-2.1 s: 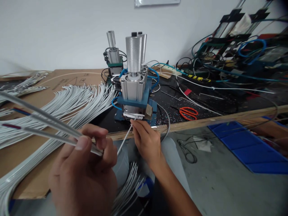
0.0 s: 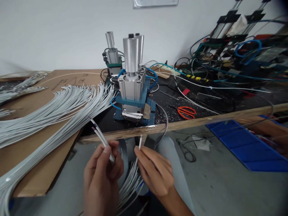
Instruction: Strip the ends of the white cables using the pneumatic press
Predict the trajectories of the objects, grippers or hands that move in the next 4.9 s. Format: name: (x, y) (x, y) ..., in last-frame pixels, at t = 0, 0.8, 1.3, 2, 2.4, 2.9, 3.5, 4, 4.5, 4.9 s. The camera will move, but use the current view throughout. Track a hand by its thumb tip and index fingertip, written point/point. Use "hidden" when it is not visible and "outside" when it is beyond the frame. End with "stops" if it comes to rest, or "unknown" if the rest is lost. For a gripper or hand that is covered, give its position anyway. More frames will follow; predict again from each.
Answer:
small bunch of white cables: (104, 141) (119, 162) (110, 165) (120, 180) (124, 187) (110, 175) (114, 174) (116, 172) stops
white cable: (140, 146) (130, 170) (133, 203) outside outside (125, 215) (126, 213) stops
left hand: (113, 144)/(117, 145) (124, 169)/(127, 171) (126, 171)/(123, 178) (121, 197)/(120, 201) (122, 207)/(123, 209) (124, 174)/(120, 181) (126, 172)/(124, 178) (127, 171)/(123, 176) (127, 169)/(123, 174) (126, 171)/(120, 175)
right hand: (140, 159)/(135, 150) (132, 162)/(126, 166) (126, 178)/(123, 185) (126, 201)/(129, 206) (129, 209)/(130, 214) (125, 175)/(118, 181) (128, 174)/(121, 179) (128, 174)/(121, 177) stops

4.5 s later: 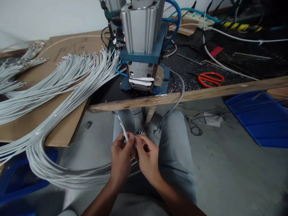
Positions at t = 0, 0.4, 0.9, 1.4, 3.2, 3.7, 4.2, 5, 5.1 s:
small bunch of white cables: (125, 134) (124, 135) (125, 133) (124, 125) (65, 86) (69, 86) (73, 86) stops
white cable: (135, 162) (134, 163) (135, 162) (139, 151) (134, 105) (133, 102) stops
left hand: (135, 134)/(132, 138) (134, 135)/(129, 138) (135, 135)/(133, 135) (135, 129)/(133, 134) (103, 89)/(109, 89) unknown
right hand: (136, 137)/(130, 139) (135, 137)/(129, 140) (135, 137)/(130, 139) (142, 144)/(134, 139) (143, 97)/(140, 91) (142, 93)/(139, 88) stops

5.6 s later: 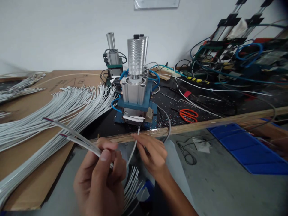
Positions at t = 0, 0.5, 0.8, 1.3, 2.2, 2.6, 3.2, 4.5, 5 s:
small bunch of white cables: (88, 144) (116, 149) (129, 163) (122, 163) (117, 175) (116, 171) (112, 179) (115, 168) (84, 165)
white cable: (135, 147) (144, 166) hidden hidden hidden hidden hidden hidden hidden
white cable: hidden hidden hidden (141, 207) (138, 215) outside outside (135, 203) (135, 149)
left hand: (113, 144)/(115, 147) (127, 158)/(129, 158) (133, 173)/(136, 175) (127, 175)/(129, 177) (132, 188)/(129, 194) (131, 176)/(126, 180) (127, 181)/(124, 186) (129, 171)/(126, 178) (119, 153)/(122, 162)
right hand: (138, 142)/(134, 137) (149, 164)/(142, 158) (146, 170)/(139, 164) (140, 179)/(135, 181) (133, 192)/(133, 200) (132, 179)/(128, 188) (131, 184)/(128, 194) (136, 193)/(127, 187) (138, 139)/(133, 131)

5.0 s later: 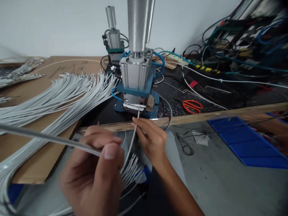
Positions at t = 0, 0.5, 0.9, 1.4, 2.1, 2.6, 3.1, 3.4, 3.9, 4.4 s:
small bunch of white cables: (74, 144) (79, 139) (82, 140) (84, 139) (85, 140) (85, 141) (85, 142) (86, 143) (104, 133) (115, 133)
white cable: (134, 136) (131, 128) (130, 128) (129, 127) (129, 126) (129, 126) (130, 126) (131, 127) (136, 139) (133, 140)
left hand: (114, 135)/(118, 144) (119, 132)/(114, 145) (116, 136)/(119, 146) (118, 135)/(122, 143) (119, 137)/(122, 147) (119, 138)/(121, 149) (117, 138)/(119, 149) (116, 140)/(119, 150) (123, 135)/(123, 139) (133, 135)/(132, 137)
right hand: (137, 127)/(132, 119) (135, 120)/(132, 112) (135, 117)/(132, 109) (135, 115)/(132, 108) (134, 114)/(131, 108) (135, 115)/(131, 108) (135, 115)/(131, 109) (135, 116)/(131, 109) (137, 138)/(132, 130) (134, 155)/(126, 143)

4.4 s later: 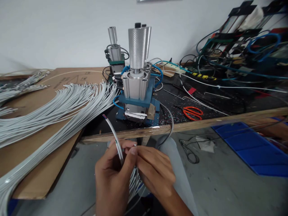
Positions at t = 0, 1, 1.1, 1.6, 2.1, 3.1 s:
small bunch of white cables: (118, 143) (117, 147) (117, 147) (119, 147) (120, 147) (121, 149)
left hand: (136, 145)/(135, 147) (136, 151)/(136, 151) (136, 151)/(136, 151) (137, 152)/(136, 151) (136, 152)/(136, 152) (137, 153)/(136, 155)

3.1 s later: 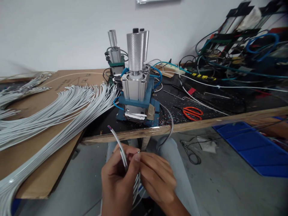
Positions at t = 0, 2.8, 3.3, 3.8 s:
white cable: (139, 154) hidden hidden outside

